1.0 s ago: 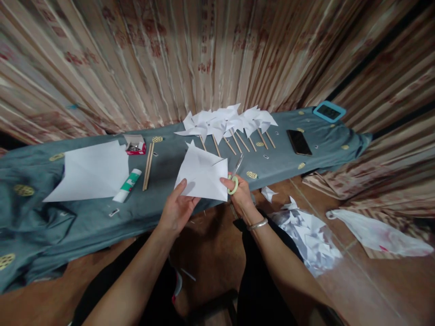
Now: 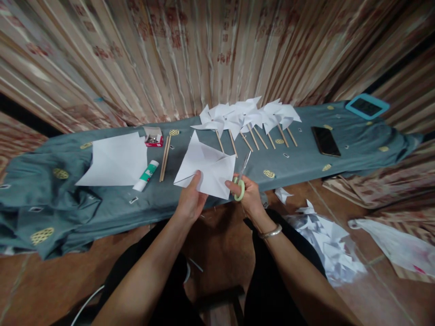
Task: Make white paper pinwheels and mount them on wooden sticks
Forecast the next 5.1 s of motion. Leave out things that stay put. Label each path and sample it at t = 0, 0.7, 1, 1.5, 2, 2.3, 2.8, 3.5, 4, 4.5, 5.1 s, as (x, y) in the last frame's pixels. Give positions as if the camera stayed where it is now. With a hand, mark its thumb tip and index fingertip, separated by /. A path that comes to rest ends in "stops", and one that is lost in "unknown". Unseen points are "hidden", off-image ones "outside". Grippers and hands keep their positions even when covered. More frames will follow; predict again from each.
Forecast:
white paper square with diagonal cuts: (207, 168) (190, 157) (192, 158) (193, 159) (194, 159) (194, 159) (194, 159) (193, 159) (197, 161) (200, 163) (200, 163)
scissors with light green handles: (241, 180) (229, 209) (227, 208) stops
left hand: (201, 172)/(200, 163) (184, 164)/(184, 156) (186, 164)/(186, 157) (187, 165)/(188, 158) (188, 165)/(188, 157) (187, 165)/(188, 158) (187, 166)/(187, 158) (186, 166)/(187, 158) (190, 167)/(191, 160) (193, 170)/(194, 161) (192, 170)/(193, 161)
right hand: (226, 182)/(229, 179) (222, 215)/(217, 217) (220, 214)/(216, 216) (220, 214)/(216, 217) (219, 214)/(216, 216) (218, 214)/(216, 216) stops

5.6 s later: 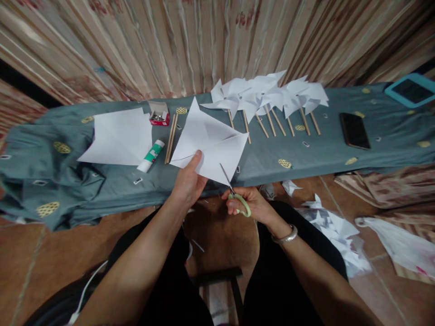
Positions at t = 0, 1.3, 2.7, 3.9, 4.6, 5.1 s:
white paper square with diagonal cuts: (209, 144) (211, 145) (216, 151) (217, 152) (216, 152) (211, 150)
left hand: (201, 151)/(200, 143) (203, 154)/(205, 146) (209, 157)/(209, 150) (209, 158)/(212, 153) (209, 158)/(211, 152) (203, 156)/(205, 149)

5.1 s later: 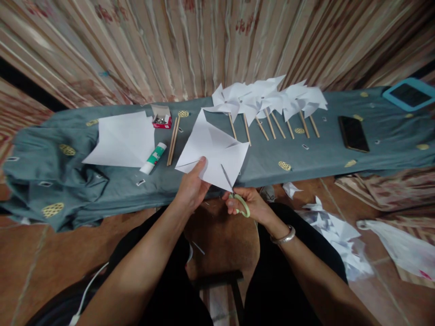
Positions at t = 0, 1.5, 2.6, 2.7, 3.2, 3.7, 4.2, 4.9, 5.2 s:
white paper square with diagonal cuts: (212, 152) (199, 158) stops
scissors with light green handles: (234, 194) (275, 153) stops
green and white glue stick: (154, 158) (154, 158) (154, 158) (154, 158) (154, 158) (153, 159) (201, 159) (217, 142) (213, 144)
left hand: (205, 158)/(207, 151) (188, 161)/(187, 155) (200, 176)/(203, 172) (199, 173)/(204, 161) (176, 160)/(177, 149) (151, 166)/(150, 161) (198, 170)/(200, 162) (196, 172)/(205, 162) (200, 172)/(206, 165)
right hand: (224, 205)/(226, 204) (274, 158)/(280, 153) (206, 187)/(208, 159) (209, 180)/(208, 160) (210, 171)/(205, 159) (208, 167)/(205, 155) (202, 155)/(201, 154) (208, 144)/(214, 144) (203, 149)/(209, 147)

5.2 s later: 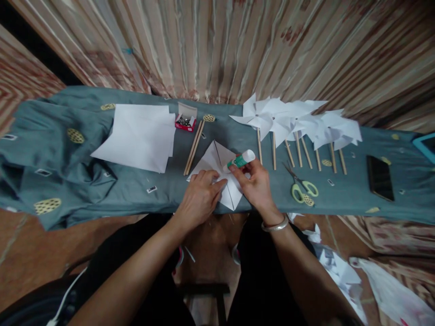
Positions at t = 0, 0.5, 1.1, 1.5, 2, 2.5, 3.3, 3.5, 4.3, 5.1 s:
green and white glue stick: (240, 161) (233, 164) (230, 163) (228, 164) (229, 165) (231, 167) (235, 165) (235, 164) (231, 164) (251, 157)
right hand: (231, 167)/(235, 163) (224, 169)/(230, 166) (223, 170)/(227, 165) (221, 171)/(224, 164) (221, 173)/(225, 165) (223, 175)/(227, 167) (228, 173)/(230, 166) (228, 172)/(230, 165) (224, 172)/(226, 164) (253, 156)/(249, 158)

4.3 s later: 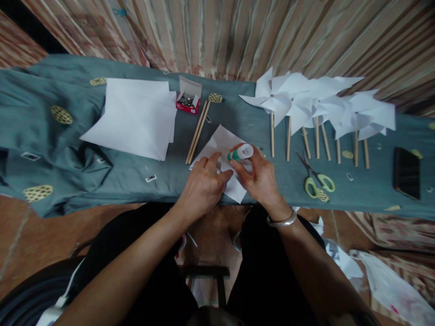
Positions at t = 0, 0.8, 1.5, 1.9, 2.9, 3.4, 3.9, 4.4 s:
green and white glue stick: (239, 153) (264, 145) (245, 159) (238, 164) (170, 148) (166, 155) stops
left hand: (224, 178)/(231, 172) (220, 176)/(232, 165) (217, 175)/(221, 146) (215, 177)/(221, 147) (165, 161)/(165, 146) (205, 191)/(210, 173) (225, 189)/(229, 184) (221, 173)/(223, 175)
right hand: (231, 162)/(233, 152) (267, 144)/(261, 146) (249, 159)/(247, 158) (240, 166)/(240, 163) (250, 179)/(246, 168) (241, 204)/(236, 182) (238, 195)/(236, 183) (235, 189)/(232, 168)

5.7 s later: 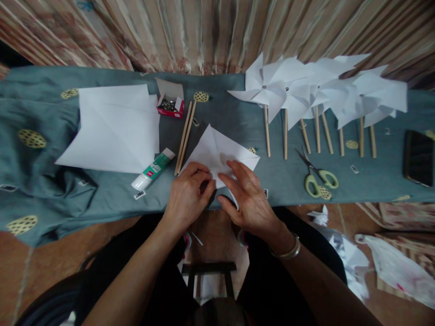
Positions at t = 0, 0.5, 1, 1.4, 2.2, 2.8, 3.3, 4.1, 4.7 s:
left hand: (212, 180)/(213, 183) (213, 180)/(213, 184) (213, 180)/(212, 183) (213, 180)/(215, 180) (217, 187)/(220, 180) (208, 189)/(219, 172) (196, 185)/(199, 157) (187, 185)/(202, 163) (229, 206)/(237, 201)
right hand: (221, 197)/(216, 176) (212, 200)/(215, 169) (210, 201)/(216, 171) (209, 197)/(213, 170) (245, 171)/(246, 149) (255, 180)/(252, 163) (262, 188)/(260, 166) (261, 180)/(255, 163) (266, 179)/(262, 164)

